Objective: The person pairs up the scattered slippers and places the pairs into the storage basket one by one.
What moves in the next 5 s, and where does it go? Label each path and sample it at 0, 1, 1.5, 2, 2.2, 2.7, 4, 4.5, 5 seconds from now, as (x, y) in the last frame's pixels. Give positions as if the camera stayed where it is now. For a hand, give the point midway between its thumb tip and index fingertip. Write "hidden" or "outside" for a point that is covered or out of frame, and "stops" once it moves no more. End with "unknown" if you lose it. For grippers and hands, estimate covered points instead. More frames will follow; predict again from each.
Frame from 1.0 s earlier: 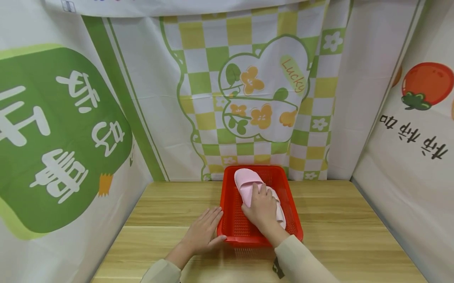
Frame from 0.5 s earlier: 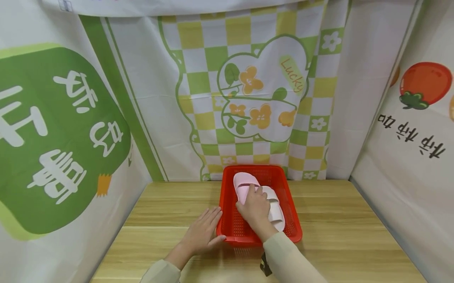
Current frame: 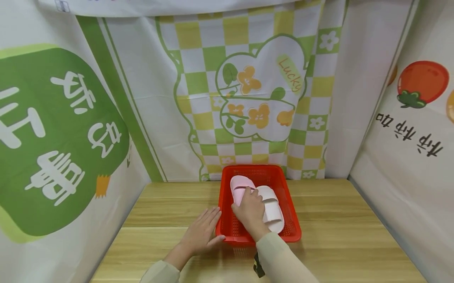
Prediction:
pink slipper: (243, 193) (241, 197) (241, 198) (241, 198) (241, 197) (241, 197) (241, 201) (241, 201) hidden
right hand: (235, 195) (233, 201) (232, 203) (231, 203) (231, 203) (230, 203) (229, 206) (228, 206) unknown

